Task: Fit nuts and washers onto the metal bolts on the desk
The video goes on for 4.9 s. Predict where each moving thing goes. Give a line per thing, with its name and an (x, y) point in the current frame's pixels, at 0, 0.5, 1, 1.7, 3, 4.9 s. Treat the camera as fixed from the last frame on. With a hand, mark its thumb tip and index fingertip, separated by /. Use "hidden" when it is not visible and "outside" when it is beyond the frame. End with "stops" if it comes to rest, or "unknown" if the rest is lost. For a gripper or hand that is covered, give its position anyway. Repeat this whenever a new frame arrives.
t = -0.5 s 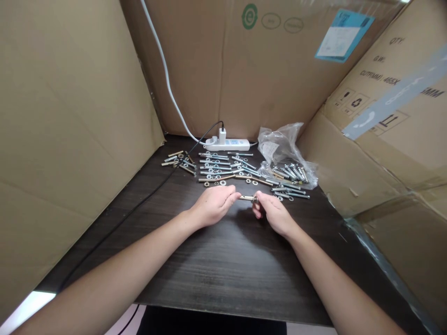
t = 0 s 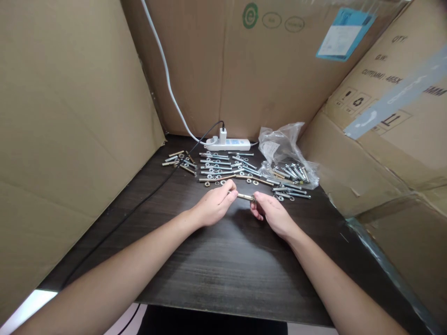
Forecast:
brass-colored bolt: (244, 196) (240, 195) (244, 198) (247, 194) (237, 176) (240, 177)
left hand: (237, 192)/(233, 198) (232, 179)/(240, 193) (241, 199)/(243, 186) (238, 191)/(230, 204) (227, 172)/(226, 177) (229, 169)/(227, 179)
right hand: (253, 192)/(253, 209) (254, 196)/(253, 211) (254, 193)/(256, 211) (262, 190)/(262, 207) (249, 168)/(250, 184) (253, 174)/(254, 188)

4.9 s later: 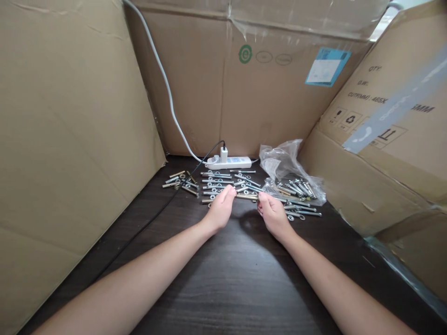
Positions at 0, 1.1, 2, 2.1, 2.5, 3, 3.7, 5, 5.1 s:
brass-colored bolt: (247, 196) (247, 196) (250, 195) (250, 194) (249, 196) (251, 196) (254, 199) (284, 180) (301, 180)
left hand: (235, 189)/(233, 200) (236, 190)/(234, 200) (238, 192)/(235, 202) (239, 193)/(237, 201) (238, 191)/(235, 203) (240, 192)/(237, 205) (247, 203)/(243, 212) (245, 207)/(248, 208) (243, 209)/(245, 211)
right hand: (260, 193)/(262, 208) (260, 193)/(261, 208) (261, 192)/(262, 207) (261, 192)/(262, 207) (261, 192)/(262, 207) (262, 192)/(263, 206) (263, 189)/(264, 203) (278, 185)/(275, 184) (294, 183)/(293, 181)

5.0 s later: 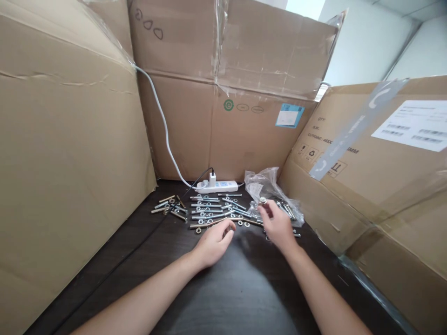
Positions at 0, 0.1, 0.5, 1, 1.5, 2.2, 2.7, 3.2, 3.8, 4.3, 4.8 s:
brass-colored bolt: (265, 206) (280, 205) (286, 210) (283, 211) (274, 212) (279, 211) stops
brass-colored bolt: (218, 221) (218, 221) (218, 221) (218, 221) (218, 221) (209, 225) (209, 226) (215, 230) (219, 229) (222, 237) (223, 234)
left hand: (232, 232)/(236, 233) (230, 234)/(233, 236) (200, 220)/(202, 224) (194, 222)/(197, 220) (195, 228)/(198, 227) (197, 228)/(199, 227) (199, 225)/(201, 226) (210, 227)/(210, 226) (212, 228)/(212, 228) (218, 239)/(219, 238) (217, 235)/(218, 238)
right hand: (261, 209)/(259, 209) (276, 207)/(275, 205) (283, 210)/(281, 209) (281, 211)/(280, 211) (271, 213)/(266, 211) (225, 224)/(223, 223) (225, 230)/(223, 228) (228, 238)/(227, 238) (228, 234)/(226, 234) (227, 246)/(220, 238) (230, 242)/(224, 237)

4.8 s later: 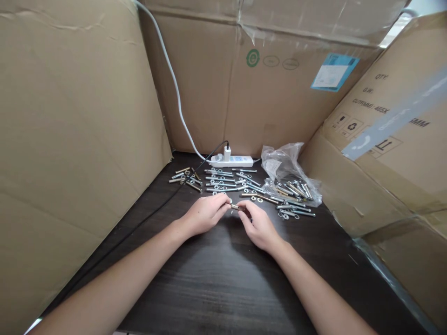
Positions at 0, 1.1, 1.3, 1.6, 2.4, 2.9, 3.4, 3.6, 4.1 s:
brass-colored bolt: (235, 207) (246, 204) (250, 201) (250, 200) (246, 205) (246, 205) (245, 209) (247, 208) (249, 208)
flat silver washer: (229, 200) (229, 200) (229, 200) (229, 201) (235, 202) (236, 201) (238, 205) (242, 206) hidden
left hand: (229, 207)/(230, 209) (225, 207)/(225, 201) (232, 206)/(233, 200) (231, 202)/(231, 201) (236, 202)/(233, 205) (234, 199)/(233, 204) (237, 200)/(236, 205) (240, 205)/(240, 207) (235, 210)/(235, 203)
right hand: (241, 213)/(236, 209) (247, 205)/(250, 215) (250, 203)/(252, 211) (251, 201)/(251, 210) (246, 205)/(247, 213) (246, 205)/(249, 214) (244, 207)/(248, 217) (245, 207)/(248, 217) (243, 209)/(241, 207)

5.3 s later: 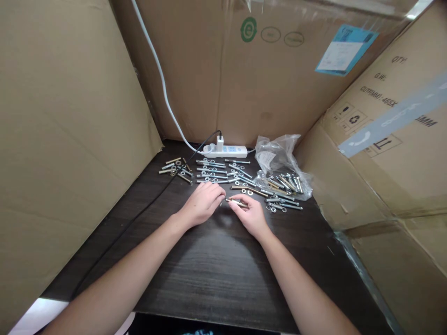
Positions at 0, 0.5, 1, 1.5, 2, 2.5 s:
brass-colored nut: hidden hidden hidden (203, 200) (226, 203) (229, 199)
left hand: (223, 196)/(224, 200) (224, 197)/(225, 199) (227, 204)/(232, 204) (210, 203)/(201, 203) (228, 205)/(223, 207) (227, 205)/(230, 201)

